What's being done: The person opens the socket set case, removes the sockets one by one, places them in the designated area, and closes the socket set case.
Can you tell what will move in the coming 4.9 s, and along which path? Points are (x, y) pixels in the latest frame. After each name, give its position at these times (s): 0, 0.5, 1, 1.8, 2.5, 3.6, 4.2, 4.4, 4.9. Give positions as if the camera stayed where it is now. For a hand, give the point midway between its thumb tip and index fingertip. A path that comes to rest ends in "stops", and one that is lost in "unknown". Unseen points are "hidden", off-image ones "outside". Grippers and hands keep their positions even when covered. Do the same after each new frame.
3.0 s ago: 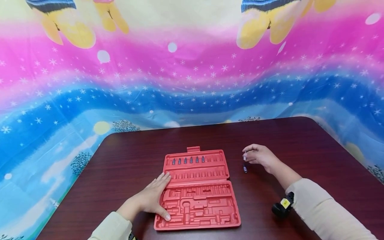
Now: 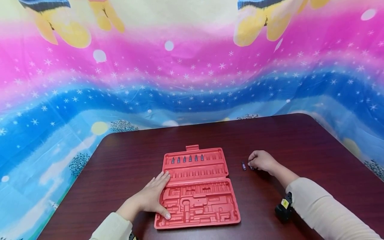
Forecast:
right hand: (251, 163) (252, 162) (247, 157) (229, 157) (213, 153) (202, 151) stops

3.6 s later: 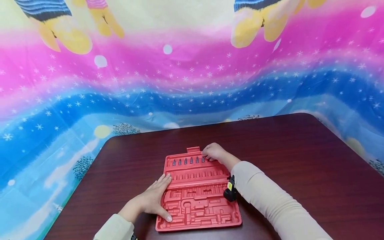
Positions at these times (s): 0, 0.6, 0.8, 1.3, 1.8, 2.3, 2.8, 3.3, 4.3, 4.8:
small metal bit socket: (203, 159) (203, 160) (203, 159) (203, 159) (203, 159) (203, 159) (203, 152) (209, 152) (238, 152) (250, 154)
right hand: (203, 153) (202, 154) (203, 154) (201, 154) (203, 158) (203, 158) (203, 150) (210, 148) (240, 147) (252, 149)

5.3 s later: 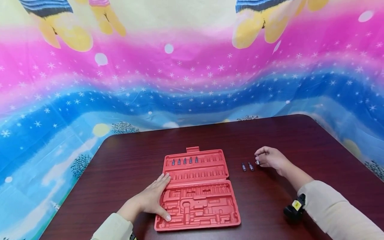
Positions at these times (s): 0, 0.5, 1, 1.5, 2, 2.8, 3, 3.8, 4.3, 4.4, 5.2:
right hand: (259, 156) (259, 163) (258, 164) (258, 164) (258, 163) (251, 157) (243, 158) (209, 156) (199, 153) stops

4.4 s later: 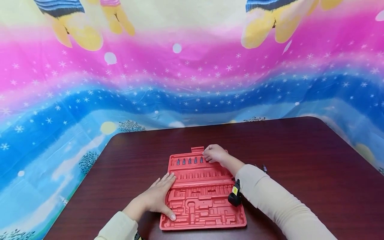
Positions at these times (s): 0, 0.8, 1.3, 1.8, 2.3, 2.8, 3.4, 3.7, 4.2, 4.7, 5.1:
small metal bit socket: (202, 160) (202, 160) (202, 160) (201, 159) (202, 159) (201, 157) (203, 154) (205, 152) (221, 151) (241, 154) (254, 157)
right hand: (205, 153) (203, 155) (200, 152) (199, 152) (200, 155) (202, 160) (203, 153) (205, 152) (222, 148) (242, 151) (256, 154)

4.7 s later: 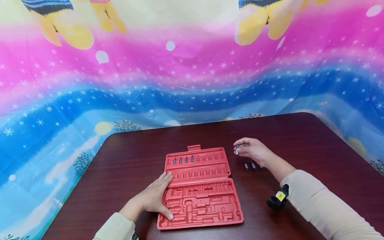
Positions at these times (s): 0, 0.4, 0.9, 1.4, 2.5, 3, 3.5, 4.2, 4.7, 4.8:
small metal bit socket: (236, 151) (250, 154) (266, 159) (270, 166) stops
right hand: (238, 148) (251, 151) (266, 155) (270, 162) (270, 164) (270, 165) (270, 165) (267, 158) (248, 158) (243, 158)

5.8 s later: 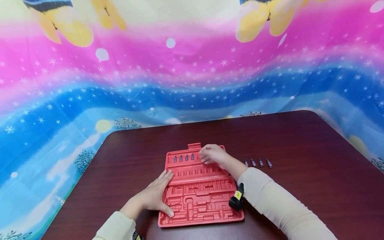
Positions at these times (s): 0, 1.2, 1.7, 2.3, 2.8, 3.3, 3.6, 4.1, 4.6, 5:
small metal bit socket: (193, 157) (193, 157) (193, 157) (192, 156) (193, 156) (196, 150) (200, 151) (205, 151) (218, 152) (230, 152)
right hand: (202, 153) (192, 151) (191, 153) (192, 153) (193, 153) (197, 148) (201, 148) (206, 148) (220, 149) (231, 149)

